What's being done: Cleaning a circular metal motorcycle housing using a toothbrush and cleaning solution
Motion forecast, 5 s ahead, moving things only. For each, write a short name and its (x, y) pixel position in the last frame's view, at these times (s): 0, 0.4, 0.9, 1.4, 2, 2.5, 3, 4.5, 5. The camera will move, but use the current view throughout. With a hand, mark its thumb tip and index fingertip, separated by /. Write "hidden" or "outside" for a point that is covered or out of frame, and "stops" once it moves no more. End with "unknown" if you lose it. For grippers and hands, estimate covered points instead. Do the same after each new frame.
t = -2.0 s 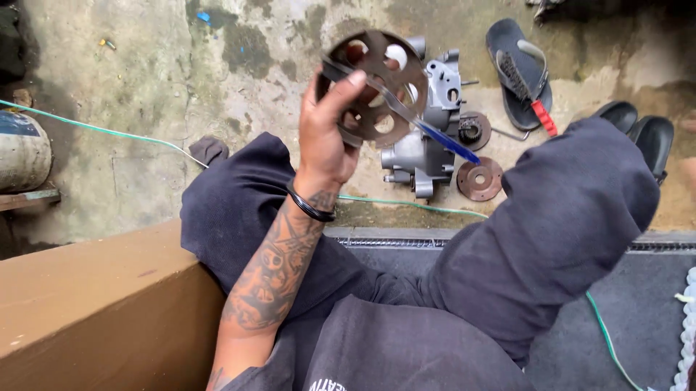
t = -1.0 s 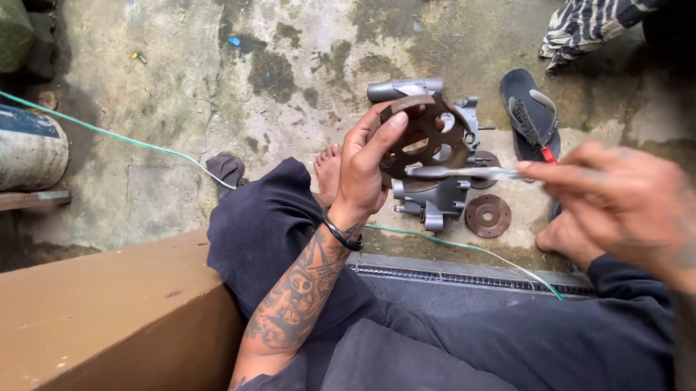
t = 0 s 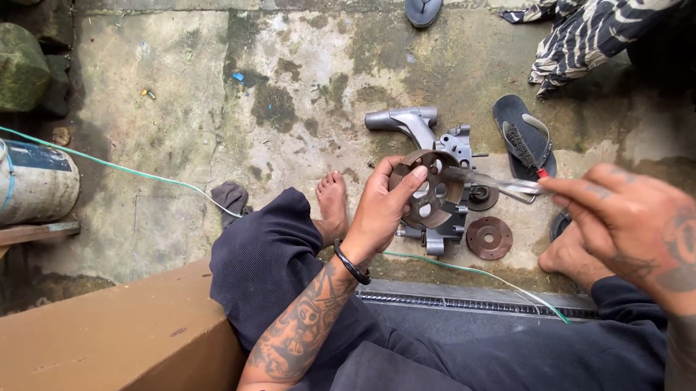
round rusty perforated metal housing: (427, 189) (438, 196) (432, 184) (435, 184) (427, 176) (418, 172) (414, 164) (429, 194) (436, 206)
toothbrush with clear and blue handle: (511, 186) (526, 174) (457, 164) (447, 152) (433, 166) (437, 173) (430, 193) (454, 198) (457, 205)
left hand: (417, 174)/(417, 166) (424, 180)/(428, 171) (410, 174)/(412, 161) (425, 180)/(419, 166) (409, 177)/(405, 158) (398, 173)/(395, 155) (376, 159)/(386, 143) (405, 157)/(422, 169) (411, 164)/(426, 172)
right hand: (569, 198)/(550, 179) (580, 182)/(570, 165) (495, 198)/(489, 175) (479, 197)/(467, 164) (470, 216)/(456, 175) (471, 225)/(456, 186) (475, 225)/(454, 191) (507, 213)/(472, 195) (514, 216)/(475, 201)

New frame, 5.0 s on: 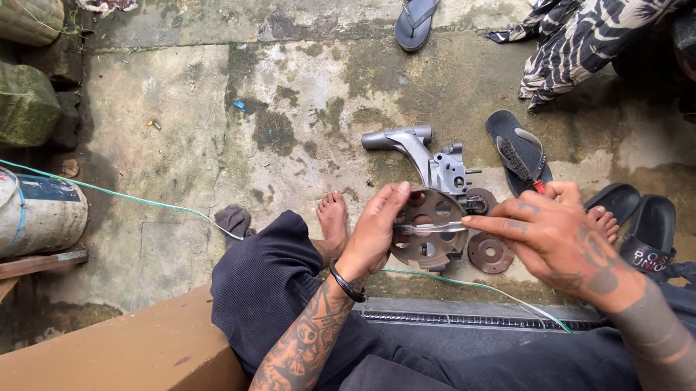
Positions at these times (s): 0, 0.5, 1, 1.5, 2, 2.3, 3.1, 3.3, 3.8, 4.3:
round rusty perforated metal housing: (427, 228) (398, 202) (395, 196) (393, 193) (387, 197) (400, 209) (443, 247) (431, 245) (392, 215) (400, 222)
toothbrush with clear and blue handle: (448, 227) (461, 214) (460, 217) (452, 224) (545, 157) (453, 221) (468, 194) (446, 201) (434, 221) (502, 173)
left hand: (401, 188)/(417, 194) (379, 183)/(386, 176) (369, 183)/(374, 170) (358, 178)/(368, 168) (337, 176)/(364, 166) (358, 176)/(382, 185) (448, 245)/(422, 192) (414, 218)/(427, 192) (341, 183)/(402, 163) (357, 184)/(422, 168)
right hand: (504, 236)/(465, 222) (518, 229)/(479, 208) (509, 236)/(473, 217) (510, 242)/(475, 221) (581, 173)/(573, 160) (481, 221)/(462, 215) (464, 227)/(451, 217) (462, 224)/(442, 219) (469, 217)/(455, 206) (513, 186)/(512, 173)

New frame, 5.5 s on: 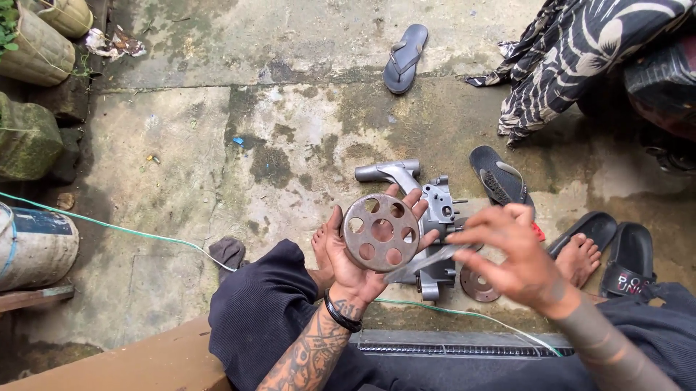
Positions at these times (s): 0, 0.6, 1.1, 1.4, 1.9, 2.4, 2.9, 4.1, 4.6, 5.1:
round rusty perforated metal housing: (382, 231) (386, 236) (399, 244) (405, 245) (409, 249) (411, 252) (408, 251) (397, 248) (392, 244) (389, 239)
toothbrush with clear and blue handle: (435, 257) (466, 220) (434, 231) (424, 244) (472, 196) (425, 247) (467, 197) (432, 241) (472, 191) (428, 266)
left hand: (336, 207)/(395, 182) (341, 209)/(400, 185) (354, 211)/(412, 196) (360, 211)/(418, 199) (372, 217)/(425, 203) (377, 219)/(429, 206) (368, 218)/(426, 201) (359, 215)/(418, 196) (353, 216)/(411, 194) (348, 212)/(407, 191)
right hand: (463, 249)/(456, 236) (479, 230)/(472, 220) (458, 227)/(457, 218) (450, 234)/(448, 226) (478, 214)/(474, 201) (452, 241)/(444, 231) (478, 211)/(477, 200) (460, 235)/(453, 224) (487, 204)/(489, 194) (452, 253)/(450, 242)

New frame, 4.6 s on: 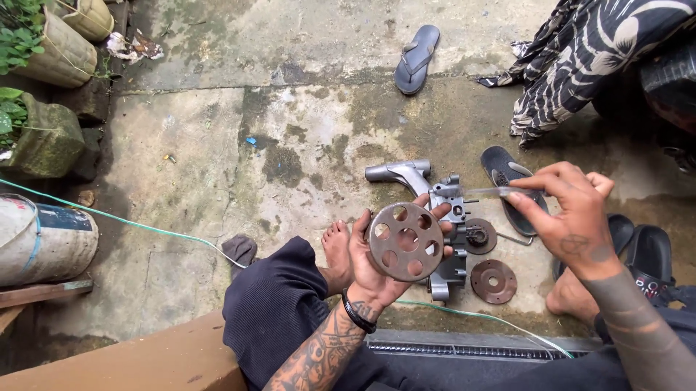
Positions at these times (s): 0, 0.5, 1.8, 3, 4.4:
round rusty perforated metal housing: (406, 241) (403, 236) (396, 231) (413, 243) (420, 250)
toothbrush with clear and blue handle: (487, 192) (440, 264) (444, 254) (463, 226) (440, 245)
left hand: (367, 211)/(426, 192) (362, 207)/(422, 190) (353, 203)/(411, 181) (378, 211)/(433, 195) (381, 216)/(437, 201)
right hand: (503, 206)/(504, 195) (466, 253)/(464, 241) (469, 247)/(469, 238) (478, 237)/(472, 226) (464, 240)/(461, 230)

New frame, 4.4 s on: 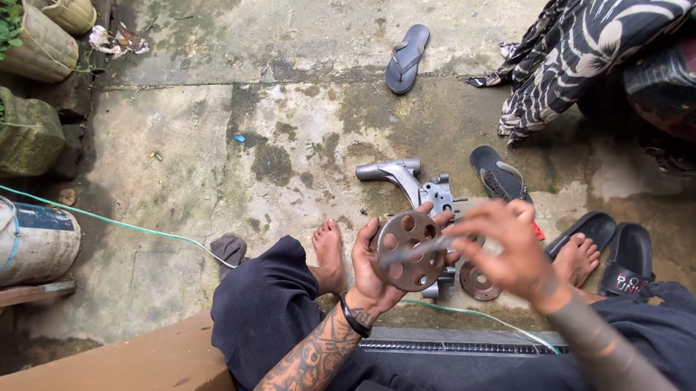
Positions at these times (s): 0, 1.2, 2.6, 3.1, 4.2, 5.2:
round rusty perforated metal housing: (410, 251) (390, 238) (400, 245) (407, 250) (398, 246) (391, 243)
toothbrush with clear and blue handle: (430, 245) (432, 259) (459, 211) (428, 259) (459, 217) (441, 258)
left hand: (370, 218)/(426, 201) (346, 211)/(406, 189) (361, 215)/(417, 196) (366, 219)/(423, 200) (361, 217)/(416, 196) (351, 214)/(408, 191)
right hand: (453, 239)/(450, 230) (453, 253)/(453, 243) (472, 221)/(472, 210) (451, 247)/(451, 236) (469, 230)/(468, 218) (465, 254)/(461, 242)

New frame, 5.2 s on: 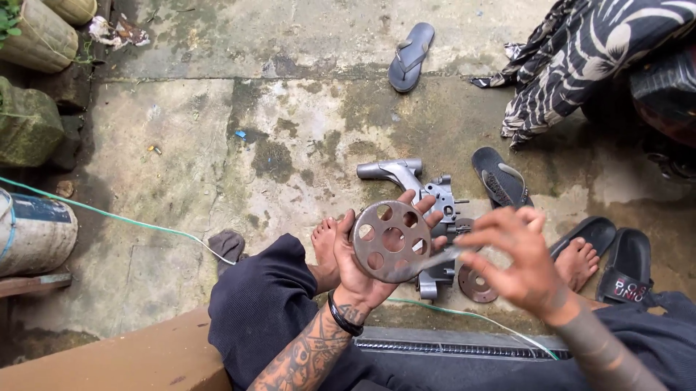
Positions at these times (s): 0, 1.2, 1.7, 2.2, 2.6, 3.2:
round rusty perforated metal housing: (391, 241) (412, 254) (408, 251) (405, 250) (401, 246) (395, 240)
toothbrush with clear and blue handle: (442, 257) (439, 241) (460, 219) (431, 261) (456, 234) (441, 244)
left hand: (351, 210)/(410, 189) (372, 217)/(431, 202) (371, 215)/(430, 201) (367, 216)/(428, 199) (363, 213)/(423, 194) (353, 208)/(415, 188)
right hand: (466, 254)/(463, 241) (457, 244)/(459, 231) (477, 227)/(477, 216) (459, 254)/(457, 241) (474, 236)/(472, 225) (463, 242)/(464, 231)

